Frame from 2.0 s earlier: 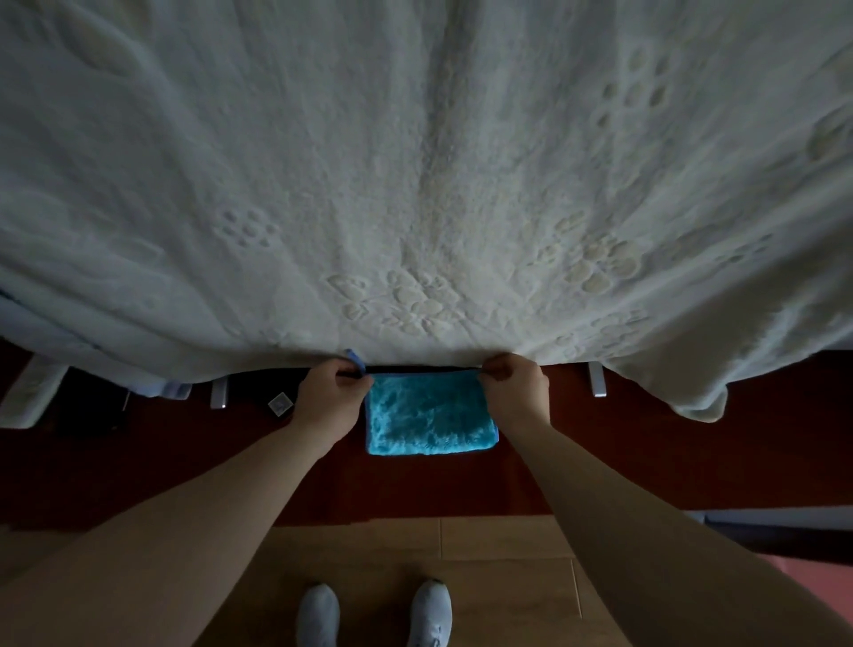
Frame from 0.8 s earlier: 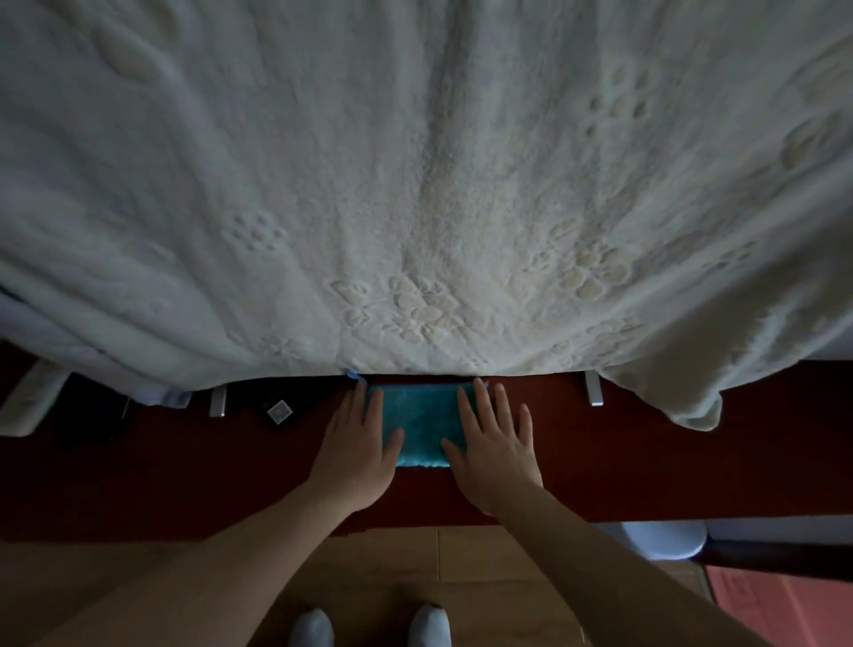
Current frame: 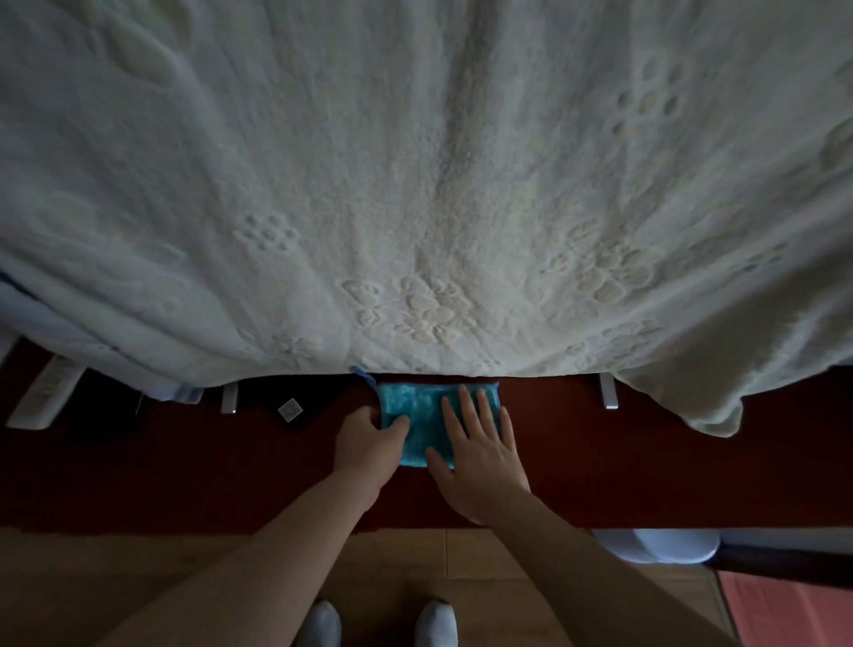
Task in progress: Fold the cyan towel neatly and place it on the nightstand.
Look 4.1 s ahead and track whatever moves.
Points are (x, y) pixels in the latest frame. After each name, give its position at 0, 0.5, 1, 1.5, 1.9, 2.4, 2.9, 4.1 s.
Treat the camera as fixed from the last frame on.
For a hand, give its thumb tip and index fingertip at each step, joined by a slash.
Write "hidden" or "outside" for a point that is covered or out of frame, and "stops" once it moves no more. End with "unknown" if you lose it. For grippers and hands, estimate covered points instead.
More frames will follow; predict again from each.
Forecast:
cyan towel: (435, 423) (426, 418) (456, 427) (453, 420) (453, 422) (451, 415) (450, 418) (456, 420)
left hand: (404, 415)/(400, 419) (398, 397)/(395, 385) (438, 419)/(439, 404) (462, 468)/(464, 442) (463, 488)/(476, 446) (482, 440)/(459, 428) (467, 446)/(466, 449) (473, 461)/(480, 450)
right hand: (431, 446)/(449, 391) (409, 458)/(431, 394) (428, 371)/(446, 382) (478, 390)/(475, 386) (476, 392)/(480, 388) (486, 404)/(478, 401) (480, 400)/(474, 403) (485, 405)/(477, 397)

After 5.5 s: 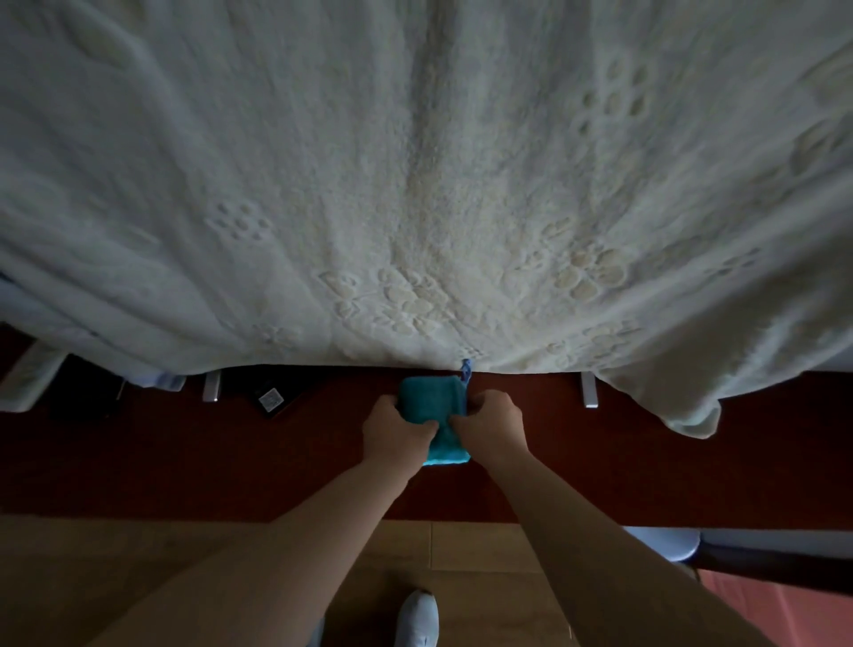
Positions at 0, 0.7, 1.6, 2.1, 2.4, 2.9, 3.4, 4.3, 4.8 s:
cyan towel: (435, 419) (357, 404) outside outside hidden hidden hidden hidden hidden
left hand: (435, 421)/(409, 405) (344, 408)/(347, 394) outside outside unknown
right hand: (455, 423)/(461, 420) (361, 394)/(370, 384) outside outside unknown

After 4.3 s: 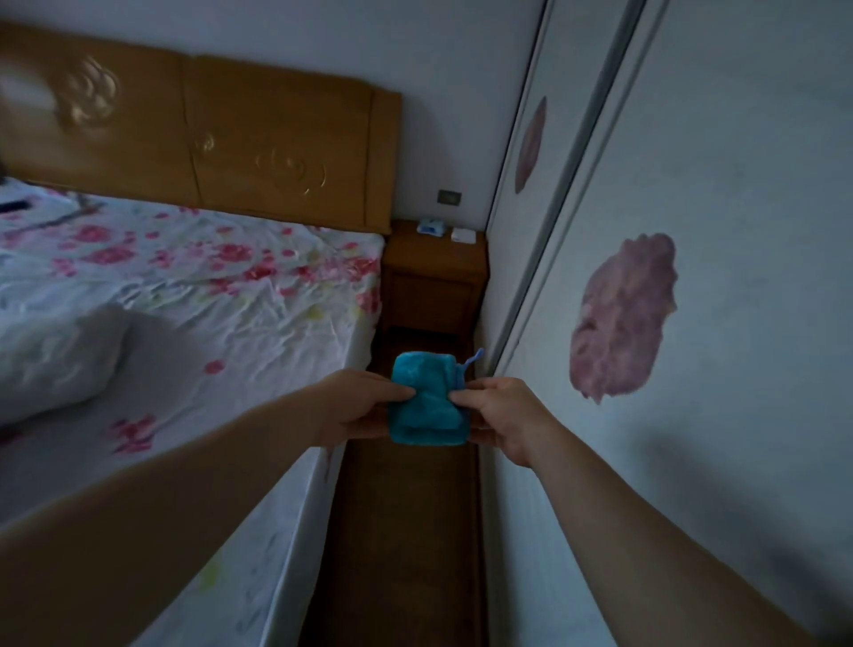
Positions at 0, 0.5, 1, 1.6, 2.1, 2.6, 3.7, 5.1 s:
cyan towel: (428, 398) (438, 239) (433, 184) (431, 172) (437, 182) (435, 215) (431, 244) (430, 246)
left hand: (413, 394)/(411, 396) (429, 234)/(427, 240) (426, 179)/(425, 186) (426, 168)/(425, 175) (434, 177)/(431, 184) (432, 212)/(430, 216) (428, 242)/(426, 240) (424, 225)/(420, 231)
right hand: (450, 394)/(452, 387) (451, 239)/(452, 240) (442, 181)/(442, 183) (439, 170)/(438, 172) (444, 180)/(445, 182) (442, 214)/(441, 214) (431, 247)/(434, 242) (442, 231)/(445, 227)

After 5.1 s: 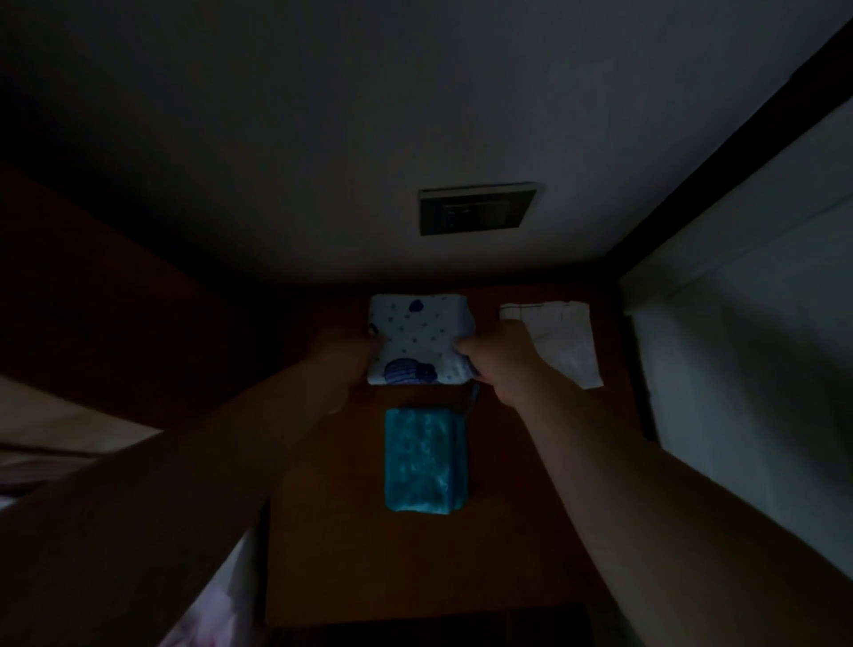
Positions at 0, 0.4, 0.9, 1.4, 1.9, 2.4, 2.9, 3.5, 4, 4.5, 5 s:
light blue patterned folded cloth: (420, 339) (368, 325) (353, 356) (390, 369) stops
white folded cloth: (557, 343) (557, 343) (557, 343) (557, 343) (548, 352) (509, 328) (338, 360) (345, 351) (341, 352) (348, 356) (356, 359)
left hand: (386, 333)/(376, 338) (331, 315)/(339, 326) (327, 351)/(326, 355) (492, 323)/(496, 339) (512, 340)/(511, 351) (474, 322)/(463, 304) (326, 363)/(305, 331) (332, 349)/(317, 322) (336, 342)/(308, 304) (372, 376)/(361, 327) (371, 375)/(360, 324)
right hand: (459, 343)/(472, 351) (413, 329)/(429, 342) (410, 349)/(420, 369) (616, 329)/(607, 342) (576, 339)/(578, 345) (545, 321)/(542, 317) (386, 343)/(396, 326) (408, 327)/(411, 316) (401, 330)/(417, 305) (380, 379)/(388, 326) (378, 372)/(386, 317)

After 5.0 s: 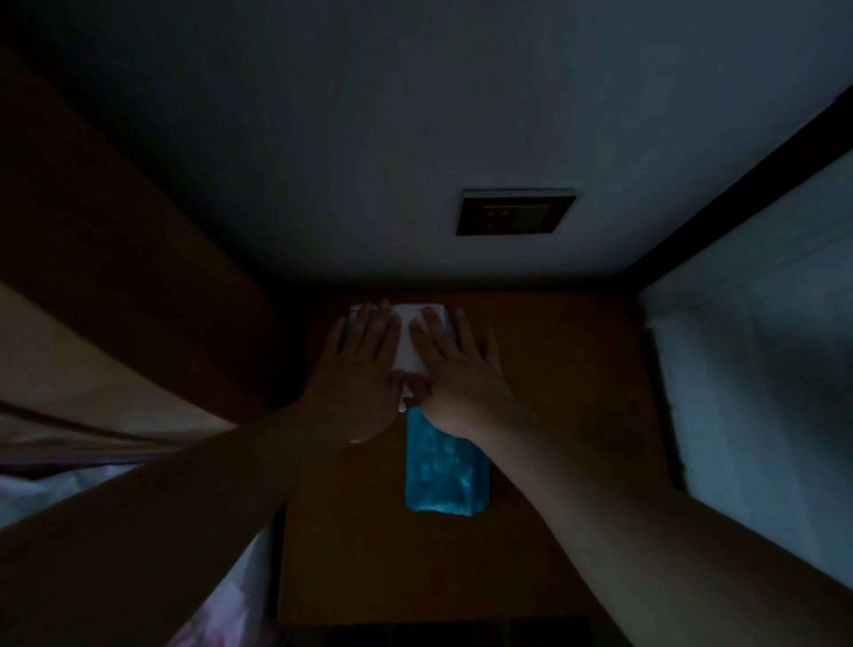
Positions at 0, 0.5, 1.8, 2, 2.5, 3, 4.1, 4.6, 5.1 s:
cyan towel: (446, 463) (447, 456) (446, 456) (446, 461) (431, 384) (404, 336) (401, 344) stops
white folded cloth: (404, 348) (382, 390) stops
left hand: (397, 372)/(386, 321) (422, 487)/(388, 467) (420, 477)/(412, 463) (419, 474)/(405, 465) (390, 400)/(378, 375) (363, 332)/(364, 321) (386, 367)/(363, 357) (395, 360)/(387, 305) (402, 369)/(396, 317)
right hand: (405, 370)/(414, 315) (466, 432)/(476, 396) (483, 447)/(485, 424) (486, 458)/(490, 438) (481, 389)/(482, 370) (445, 329)/(449, 316) (415, 303)/(421, 293) (406, 361)/(409, 310) (408, 367)/(416, 321)

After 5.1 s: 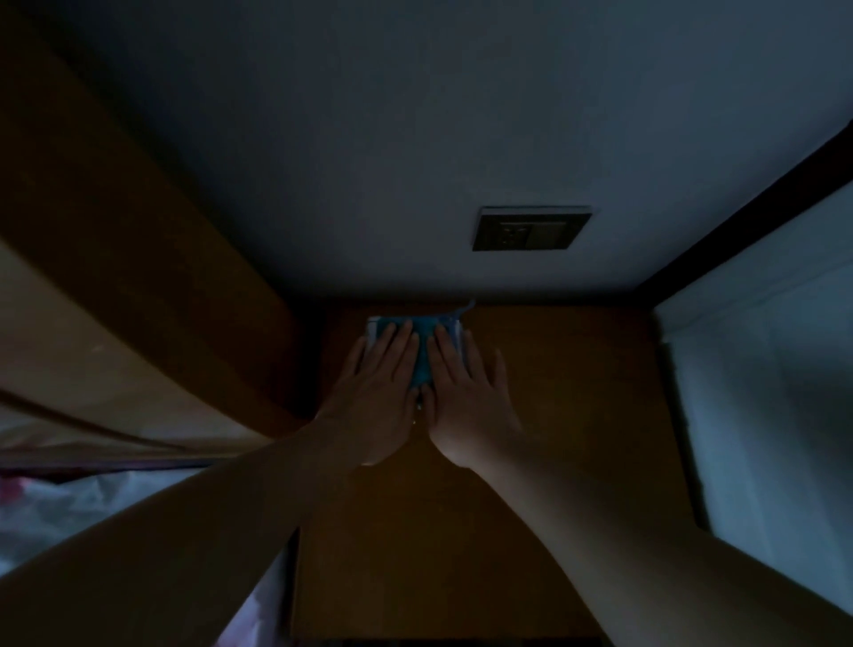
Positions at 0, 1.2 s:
cyan towel: (422, 359) (397, 350)
left hand: (418, 381)/(412, 330) (377, 419)/(378, 338)
right hand: (423, 379)/(432, 333) (407, 388)/(399, 327)

